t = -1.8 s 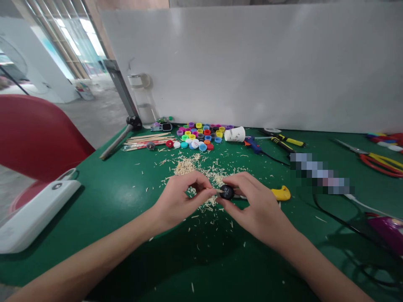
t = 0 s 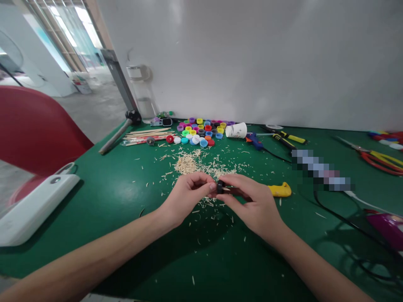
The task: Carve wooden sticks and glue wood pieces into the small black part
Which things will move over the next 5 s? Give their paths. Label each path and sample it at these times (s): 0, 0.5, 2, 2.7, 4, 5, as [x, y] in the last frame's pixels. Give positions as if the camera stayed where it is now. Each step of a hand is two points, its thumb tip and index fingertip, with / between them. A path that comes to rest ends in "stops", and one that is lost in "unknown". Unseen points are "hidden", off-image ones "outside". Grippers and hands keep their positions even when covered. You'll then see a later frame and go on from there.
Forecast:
small black cap with wooden stick: [220, 187] [221, 186] [209, 170] [215, 182] [218, 185] [206, 171]
blue hot glue gun: [254, 139] [254, 139] [252, 137] [262, 119] [246, 145] [273, 190]
white paper cup: [236, 131] [236, 131] [236, 131] [241, 124] [234, 131] [237, 132]
left hand: [217, 185]/[217, 188] [217, 185]/[218, 189] [203, 165]/[204, 177] [213, 176]/[211, 183] [216, 182]/[216, 185] [207, 174]/[209, 174]
right hand: [221, 196]/[218, 181] [222, 195]/[219, 179] [252, 141]/[261, 144] [259, 132]/[268, 126] [250, 151]/[250, 147] [255, 206]/[251, 201]

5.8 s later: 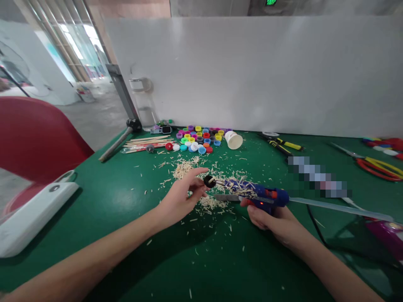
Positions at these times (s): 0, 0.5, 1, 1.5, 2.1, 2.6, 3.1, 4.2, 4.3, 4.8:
left hand: [204, 189]/[208, 171] [204, 185]/[208, 187] [203, 186]/[208, 187] [204, 187]/[207, 187] [206, 187]/[209, 187] [206, 186]/[209, 186] [207, 185]/[211, 187] stops
right hand: [245, 205]/[239, 201] [243, 207]/[240, 208] [240, 212]/[240, 212] [241, 211]/[242, 211] [241, 211]/[246, 215] [242, 212]/[238, 206] [243, 210]/[238, 200] [244, 211]/[246, 214] [244, 211]/[246, 214] [245, 210]/[244, 210]

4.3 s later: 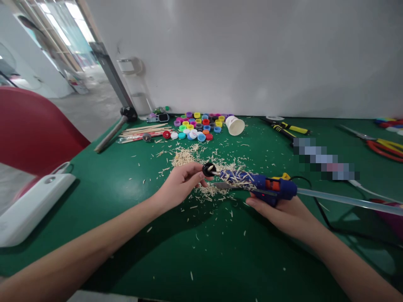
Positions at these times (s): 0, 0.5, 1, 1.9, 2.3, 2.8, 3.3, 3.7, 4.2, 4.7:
right hand: [245, 198]/[246, 200] [246, 196]/[245, 197] [246, 195]/[246, 195] [244, 196]/[248, 199] [246, 197]/[249, 201] [246, 196]/[246, 194] [246, 196]/[251, 199] [248, 199]/[255, 206] [247, 198]/[250, 202] [246, 200]/[247, 201]

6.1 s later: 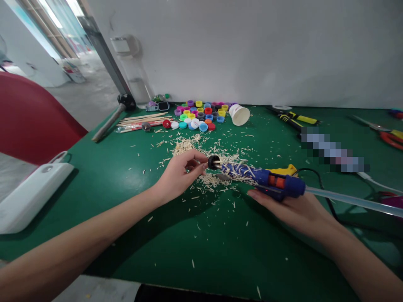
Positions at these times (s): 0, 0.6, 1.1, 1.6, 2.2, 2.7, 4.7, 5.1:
blue hot glue gun: [266, 180] [269, 179] [272, 178] [274, 179] [276, 180] [276, 181] hidden hidden
right hand: [248, 193]/[254, 195] [250, 193]/[262, 199] [250, 190]/[262, 198] [252, 190]/[260, 197] [252, 192]/[259, 194] [253, 195]/[266, 200] unknown

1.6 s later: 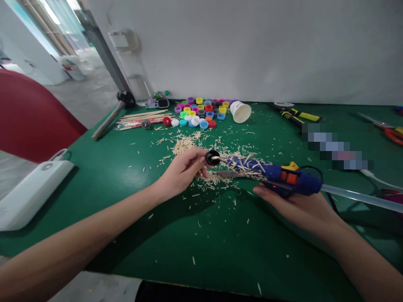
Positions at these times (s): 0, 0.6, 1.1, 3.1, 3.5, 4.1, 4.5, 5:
blue hot glue gun: [276, 176] [278, 177] [278, 179] hidden hidden [285, 181] [287, 181] [289, 181]

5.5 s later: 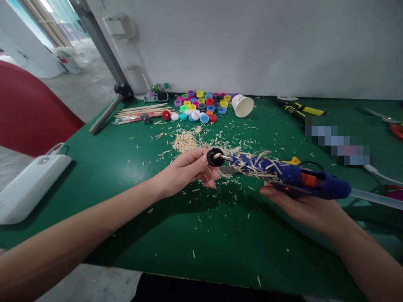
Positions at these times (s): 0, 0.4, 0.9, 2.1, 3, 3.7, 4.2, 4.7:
small black cap with wooden stick: [215, 157] [215, 154] [215, 154] [214, 148] [209, 145] [201, 164] [203, 171] [203, 170]
blue hot glue gun: [294, 177] [294, 177] [294, 176] [294, 176] [288, 169] [286, 174] [264, 177] [293, 157]
left hand: [211, 158]/[214, 169] [211, 155]/[213, 166] [209, 155]/[215, 163] [208, 151]/[213, 159] [205, 148]/[201, 148] [200, 157]/[205, 156] [203, 168]/[207, 170] [200, 176]/[209, 169]
right hand: [258, 188]/[267, 191] [259, 189]/[267, 191] [259, 189]/[267, 192] [259, 187]/[271, 190] [252, 174]/[253, 173] [257, 181]/[264, 186] [247, 183]/[249, 177] [264, 161]/[263, 160]

